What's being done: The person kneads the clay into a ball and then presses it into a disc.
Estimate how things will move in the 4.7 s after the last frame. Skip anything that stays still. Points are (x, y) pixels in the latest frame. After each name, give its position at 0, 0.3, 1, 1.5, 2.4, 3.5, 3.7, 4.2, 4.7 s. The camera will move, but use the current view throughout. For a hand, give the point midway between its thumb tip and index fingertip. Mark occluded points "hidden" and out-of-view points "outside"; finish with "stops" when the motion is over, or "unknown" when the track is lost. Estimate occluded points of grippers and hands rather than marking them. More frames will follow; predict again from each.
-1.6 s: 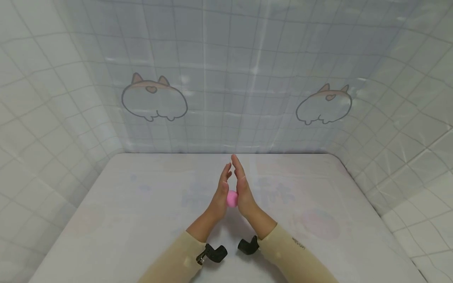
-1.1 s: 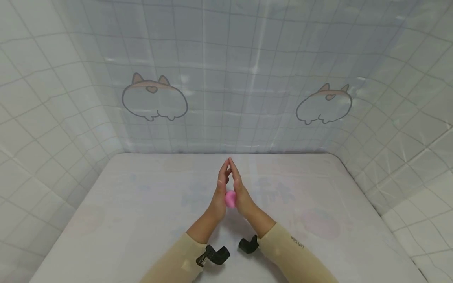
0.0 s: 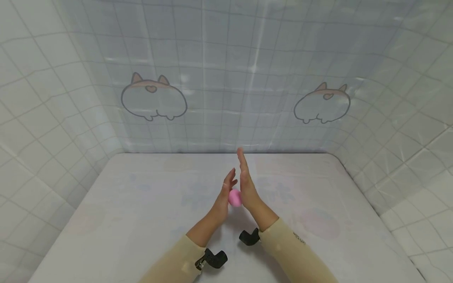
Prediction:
pink clay lump: (235, 197) (230, 198) (224, 198) (233, 199) (230, 198) (222, 196) (222, 196) (231, 197) (229, 199)
left hand: (224, 175) (213, 170) (203, 164) (221, 174) (217, 169) (202, 161) (204, 161) (222, 174) (215, 171)
right hand: (235, 161) (224, 169) (221, 178) (231, 163) (229, 168) (217, 177) (216, 178) (232, 163) (226, 168)

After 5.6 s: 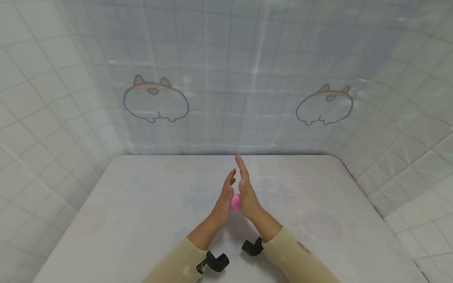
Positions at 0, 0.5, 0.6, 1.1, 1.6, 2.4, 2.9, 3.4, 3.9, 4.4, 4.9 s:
pink clay lump: (236, 202) (232, 199) (230, 199) (229, 201) (235, 201) (230, 203) (230, 201) (245, 189) (271, 176) (291, 172) (294, 181)
left hand: (227, 177) (217, 169) (216, 167) (218, 168) (223, 174) (215, 172) (208, 171) (200, 167) (190, 164) (179, 165) (176, 180)
right hand: (233, 169) (227, 172) (226, 174) (226, 180) (232, 170) (225, 176) (224, 174) (239, 164) (258, 157) (274, 154) (274, 169)

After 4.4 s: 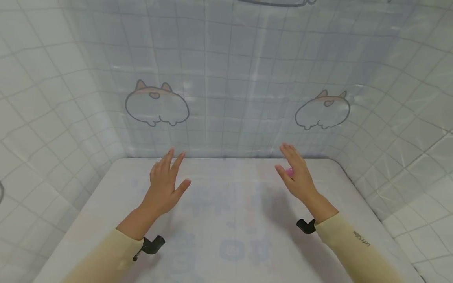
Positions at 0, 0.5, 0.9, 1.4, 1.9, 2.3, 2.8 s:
pink clay lump: (290, 175) (293, 184) hidden hidden hidden hidden hidden
left hand: (180, 167) (176, 182) (177, 192) (179, 199) (183, 200) (182, 197) (180, 196)
right hand: (273, 157) (273, 172) (267, 187) (266, 193) (262, 194) stops

